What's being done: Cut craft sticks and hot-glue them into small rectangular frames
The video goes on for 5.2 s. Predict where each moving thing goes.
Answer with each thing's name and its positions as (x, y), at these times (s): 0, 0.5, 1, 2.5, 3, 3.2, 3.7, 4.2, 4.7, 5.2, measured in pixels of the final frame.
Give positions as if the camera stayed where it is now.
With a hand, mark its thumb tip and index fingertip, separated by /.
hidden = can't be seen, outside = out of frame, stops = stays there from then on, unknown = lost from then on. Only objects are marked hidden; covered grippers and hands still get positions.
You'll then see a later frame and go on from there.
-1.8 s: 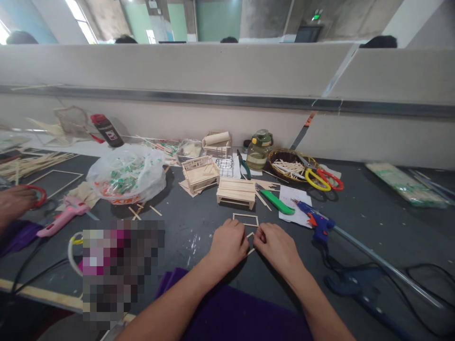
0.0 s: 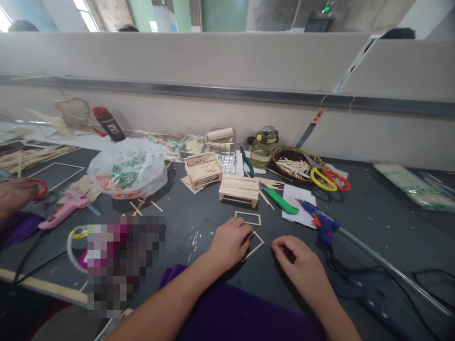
left hand: (250, 235)/(252, 237) (250, 236)/(252, 238) (251, 237)/(253, 238) (256, 242)/(263, 240) (246, 236)/(246, 238) (246, 237)/(247, 239) (238, 247)/(241, 243) (238, 252)/(240, 243) stops
right hand: (277, 247)/(273, 251) (271, 255)/(260, 247) (270, 260)/(254, 248) (271, 261)/(255, 251) (270, 262)/(259, 259) (270, 263)/(256, 256) (271, 263)/(257, 259) (267, 265)/(252, 259) (267, 264)/(251, 259) (271, 262)/(257, 259)

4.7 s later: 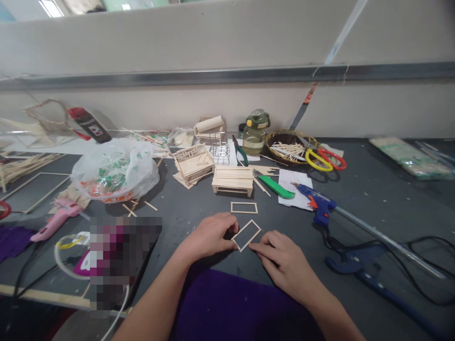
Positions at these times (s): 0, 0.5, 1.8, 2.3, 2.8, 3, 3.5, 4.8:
blue hot glue gun: (318, 201) (318, 201) (318, 201) (318, 201) (318, 201) (318, 201) (319, 203) (294, 266)
left hand: (237, 243)/(236, 235) (236, 243)/(235, 235) (230, 288)/(236, 287) (231, 287)/(235, 287) (232, 289)/(238, 281) (236, 290)/(241, 276) (234, 286)/(241, 276) (240, 282)/(237, 277)

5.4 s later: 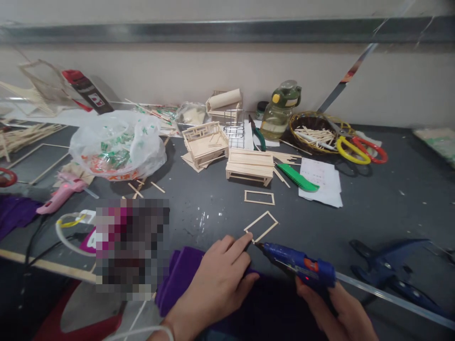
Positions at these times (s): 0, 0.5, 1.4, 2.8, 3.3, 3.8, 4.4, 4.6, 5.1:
blue hot glue gun: (302, 264) (300, 263) (301, 264) (300, 262) (300, 262) (300, 259) (287, 245) stops
right hand: (302, 291)/(300, 282) (301, 291)/(297, 275) (303, 290)/(301, 282) (303, 289)/(298, 277) (300, 289)/(296, 275) (298, 283)/(291, 269) (287, 266)/(286, 263) stops

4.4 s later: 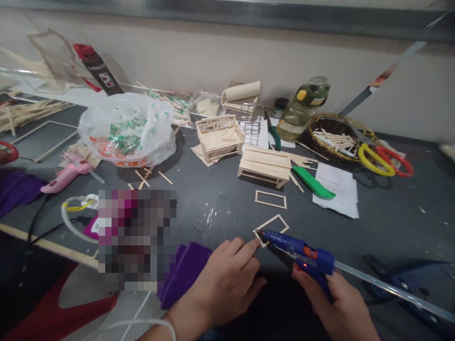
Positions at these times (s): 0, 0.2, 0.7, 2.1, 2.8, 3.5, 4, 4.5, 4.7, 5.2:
blue hot glue gun: (302, 253) (303, 253) (303, 253) (303, 253) (304, 253) (303, 252) (303, 252) (307, 251) (327, 247) (376, 218)
left hand: (263, 282)/(255, 274) (263, 281)/(255, 273) (263, 281)/(254, 273) (263, 281)/(255, 273) (262, 281)/(255, 272) (263, 281)/(254, 273) (263, 282)/(255, 272) (262, 281)/(256, 273) (259, 273)/(256, 268) (262, 254)/(255, 221)
right hand: (299, 274)/(296, 270) (300, 274)/(298, 269) (301, 275)/(298, 267) (301, 274)/(297, 268) (301, 273)/(299, 267) (300, 272)/(298, 267) (298, 272)/(295, 267) (302, 274)/(297, 264) (321, 272)/(309, 257) (384, 227)/(374, 222)

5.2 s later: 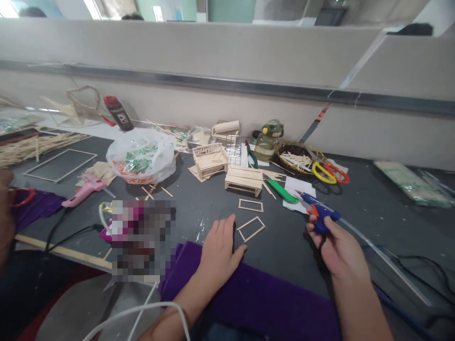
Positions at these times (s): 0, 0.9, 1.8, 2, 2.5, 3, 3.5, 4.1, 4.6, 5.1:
right hand: (323, 216)/(320, 215) (249, 246)/(243, 238) (248, 245)/(242, 236) (253, 242)/(247, 236) (250, 243)/(244, 236) (259, 223)/(255, 225) (245, 231)/(246, 237) (245, 232)/(246, 236) (252, 226)/(253, 233) (275, 223)/(273, 225)

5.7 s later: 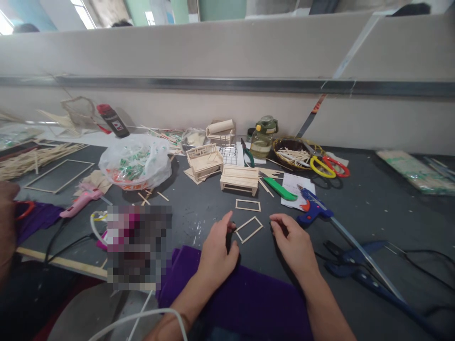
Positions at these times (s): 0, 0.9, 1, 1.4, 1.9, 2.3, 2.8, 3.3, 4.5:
small rectangular craft-stick frame: (249, 229) (245, 234) (245, 234) (245, 234) (245, 233) (245, 235) (245, 234) (246, 235) (253, 206)
left hand: (232, 242)/(232, 215) (227, 236)/(230, 229) (227, 240)/(233, 233) (229, 247)/(243, 246) (231, 245)/(243, 245) (226, 238)/(237, 237) (220, 232)/(228, 228) (221, 232)/(228, 228) (240, 206)/(244, 201)
right hand: (276, 223)/(271, 219) (252, 239)/(248, 240) (251, 240)/(247, 242) (252, 239)/(247, 242) (252, 238)/(247, 241) (252, 238)/(248, 241) (253, 238)/(247, 240) (252, 238)/(247, 242) (267, 207)/(264, 205)

